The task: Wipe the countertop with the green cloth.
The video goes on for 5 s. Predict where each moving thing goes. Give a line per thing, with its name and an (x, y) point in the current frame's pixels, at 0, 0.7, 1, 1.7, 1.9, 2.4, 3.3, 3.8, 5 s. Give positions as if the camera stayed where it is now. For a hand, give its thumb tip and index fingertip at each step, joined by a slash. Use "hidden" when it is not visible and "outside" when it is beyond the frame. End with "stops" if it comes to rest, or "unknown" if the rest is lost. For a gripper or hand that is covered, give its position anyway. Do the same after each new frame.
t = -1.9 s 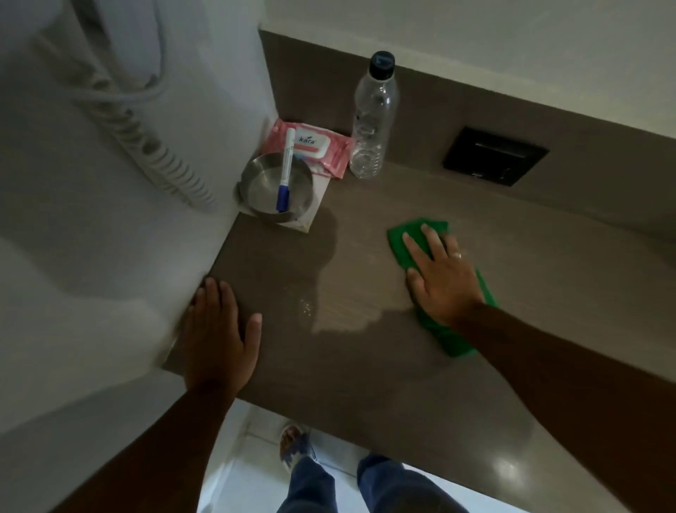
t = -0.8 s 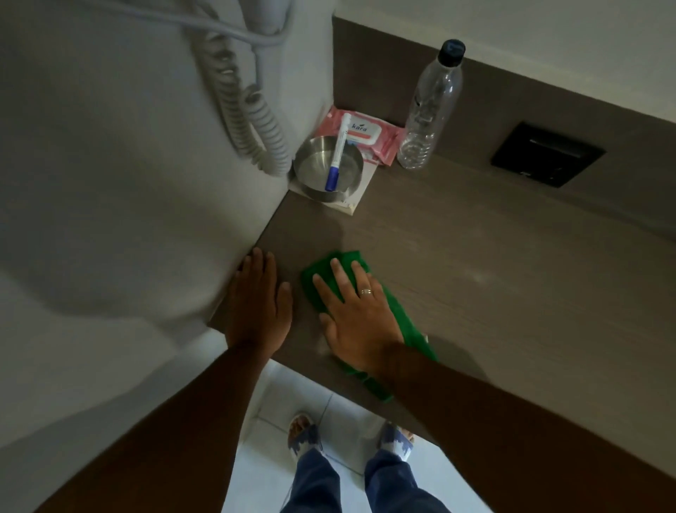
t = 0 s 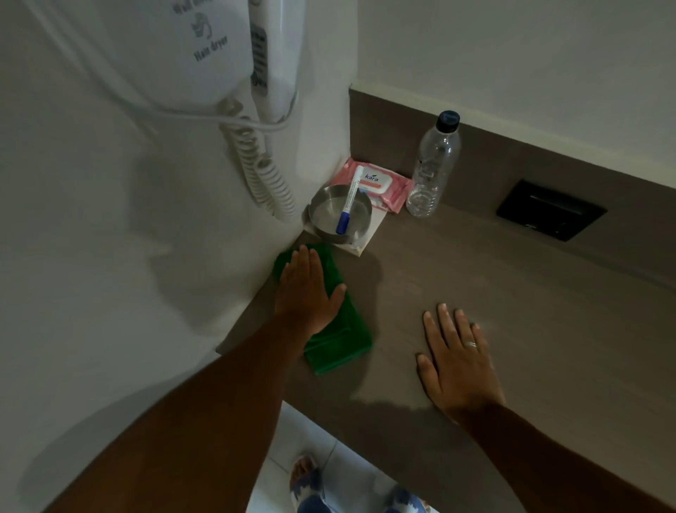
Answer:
green cloth: (325, 312) (335, 344) (322, 305) (303, 375) (290, 358) (350, 375) (307, 368) (274, 354) (490, 365)
left hand: (343, 284)/(310, 249) (359, 319)/(333, 272) (346, 280)/(314, 239) (322, 366)/(303, 315) (300, 365)/(295, 311) (382, 370)/(379, 315) (340, 366)/(317, 316) (297, 342)/(278, 295) (525, 358)/(506, 301)
right hand: (421, 352)/(432, 314) (422, 357)/(432, 316) (423, 358)/(432, 316) (424, 360)/(432, 316) (423, 360)/(431, 315) (426, 356)/(435, 309) (427, 352)/(436, 313) (427, 358)/(433, 316) (576, 428)/(605, 392)

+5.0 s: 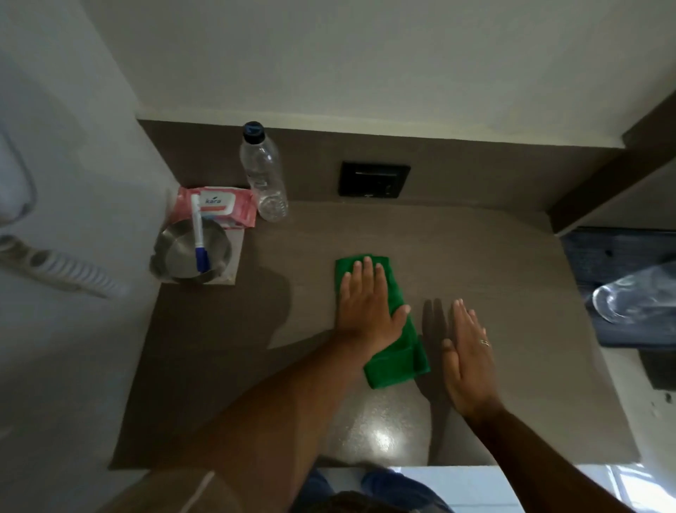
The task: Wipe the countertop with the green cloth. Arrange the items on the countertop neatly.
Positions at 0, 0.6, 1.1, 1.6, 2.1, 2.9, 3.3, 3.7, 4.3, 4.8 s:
green cloth: (382, 323) (357, 322) (491, 299) (359, 380) (367, 387) (433, 334) (578, 357) (669, 383) outside outside
left hand: (402, 304)/(374, 265) (265, 330)/(248, 297) (261, 340)/(246, 306) (263, 330)/(250, 295) (272, 331)/(260, 294) (497, 289)/(473, 284) (656, 328)/(652, 335) outside outside (547, 340)/(528, 314)
right hand: (448, 341)/(457, 303) (325, 320)/(335, 280) (452, 273)/(472, 256) (336, 404)/(322, 359) (332, 411)/(329, 365) (502, 424)/(465, 376) outside outside outside (645, 355)/(628, 338)

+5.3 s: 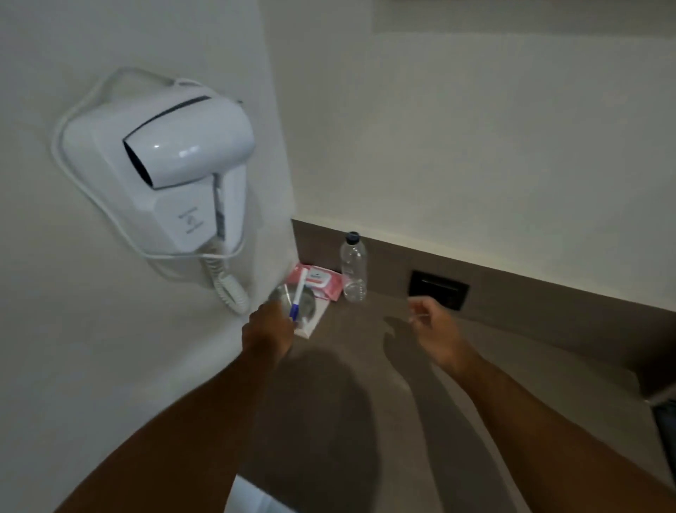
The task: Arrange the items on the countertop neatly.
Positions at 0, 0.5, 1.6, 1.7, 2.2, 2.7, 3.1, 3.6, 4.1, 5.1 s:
clear water bottle with dark cap: (354, 269) (353, 271) (660, 357) stops
round metal ashtray: (295, 305) (293, 307) (580, 375) (573, 371) (574, 372) (574, 372) (574, 372) (574, 372) (574, 372) (572, 358)
white marker with blue cap: (299, 295) (298, 297) (605, 373) (597, 372) (591, 371) (591, 371) (591, 371) (591, 371) (591, 371) hidden
pink wet wipes pack: (317, 280) (317, 280) (317, 280) (317, 280) (317, 280) (317, 280) (320, 282) (431, 320) (427, 319) (423, 318)
left hand: (291, 317)/(283, 312) (271, 311)/(262, 314) (558, 374)/(547, 366) (558, 376)/(545, 368) (546, 371)/(532, 364) (313, 291)/(309, 288) (315, 285)/(313, 275) (427, 331)/(422, 312) (420, 335)/(410, 302) (594, 373)/(574, 368)
right hand: (407, 316)/(404, 300) (347, 245)/(351, 234) outside outside outside (384, 293)/(389, 290) (343, 291)/(339, 292) (462, 333)/(459, 329) (437, 337)/(448, 317) (599, 372)/(598, 366)

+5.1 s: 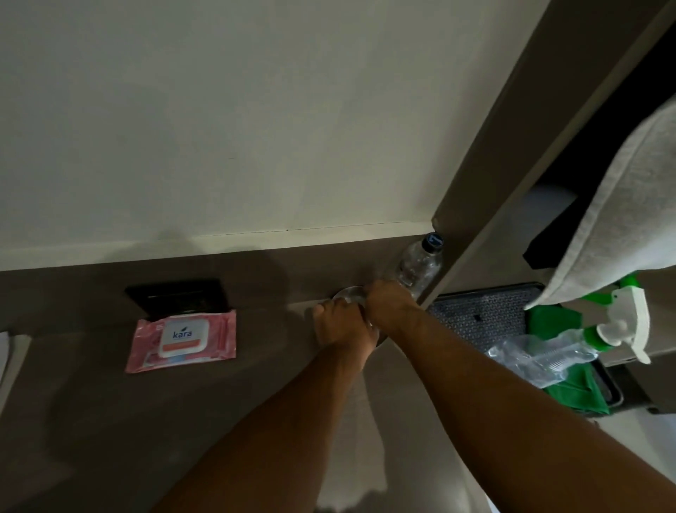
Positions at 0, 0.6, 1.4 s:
round metal ashtray: (354, 304) (338, 320) (338, 320)
white marker with blue cap: hidden (299, 308) outside
left hand: (370, 315)/(356, 316) (305, 313)/(294, 314) outside
right hand: (373, 313)/(373, 305) (321, 284)/(312, 283) outside

